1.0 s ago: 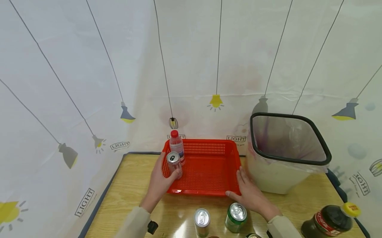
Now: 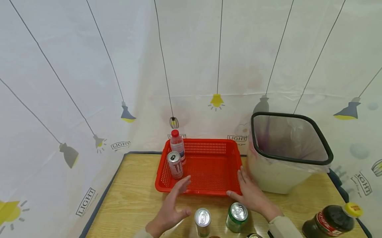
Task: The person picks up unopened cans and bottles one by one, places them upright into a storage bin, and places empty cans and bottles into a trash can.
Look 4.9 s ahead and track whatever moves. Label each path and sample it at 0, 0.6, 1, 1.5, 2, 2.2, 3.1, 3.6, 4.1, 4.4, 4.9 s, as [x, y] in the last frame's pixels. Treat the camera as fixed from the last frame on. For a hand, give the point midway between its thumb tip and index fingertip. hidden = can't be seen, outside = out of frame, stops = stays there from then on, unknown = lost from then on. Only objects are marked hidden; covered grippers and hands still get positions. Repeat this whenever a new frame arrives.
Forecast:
slim can with silver top: [203, 223] [203, 223] [203, 223] [204, 221] [205, 216] [203, 213] [180, 185] [170, 173] stops
left hand: [190, 189] [203, 203] [208, 208] [211, 213] [211, 208] [210, 205] [185, 175] [174, 162] stops

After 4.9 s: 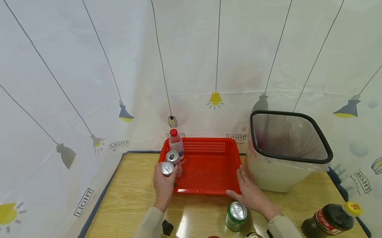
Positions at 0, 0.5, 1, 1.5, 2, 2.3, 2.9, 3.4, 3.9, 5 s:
left hand: [174, 163] [175, 166] [177, 168] [175, 166] [169, 170] [168, 174] stops

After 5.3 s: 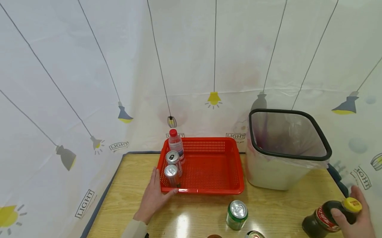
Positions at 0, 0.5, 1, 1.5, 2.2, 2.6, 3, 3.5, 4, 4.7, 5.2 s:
cola bottle with yellow cap: [329, 218] [329, 217] [329, 217] [329, 217] [330, 217] [321, 212] [288, 191] [247, 165] [218, 144] [201, 140] [199, 147]
right hand: [338, 190] [335, 197] [319, 198] [318, 199] [318, 197] [306, 195] [279, 180] [237, 158] [212, 132] [197, 128] [194, 135]

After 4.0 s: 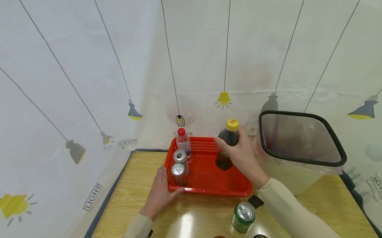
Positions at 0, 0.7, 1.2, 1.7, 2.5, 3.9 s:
cola bottle with yellow cap: [227, 145] [210, 140] [206, 147] [203, 147] [199, 149] [199, 149]
right hand: [221, 132] [205, 128] [202, 135] [199, 135] [197, 137] [242, 176]

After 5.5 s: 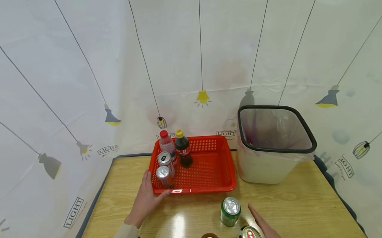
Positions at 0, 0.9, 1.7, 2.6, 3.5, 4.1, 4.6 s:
gold-topped can with red pull tab: [249, 233] [250, 232] [257, 228] [237, 181] [196, 160] [185, 161] [186, 167]
right hand: [248, 217] [239, 225] [246, 219] [229, 174] [191, 155] [181, 154] [183, 161]

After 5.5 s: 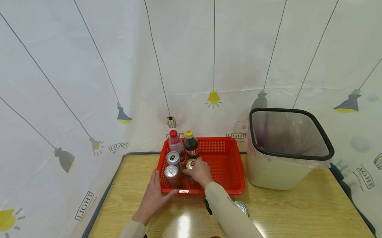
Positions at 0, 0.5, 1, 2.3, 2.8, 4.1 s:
right hand: [190, 165] [189, 164] [190, 161] [211, 157] [222, 172] [244, 197]

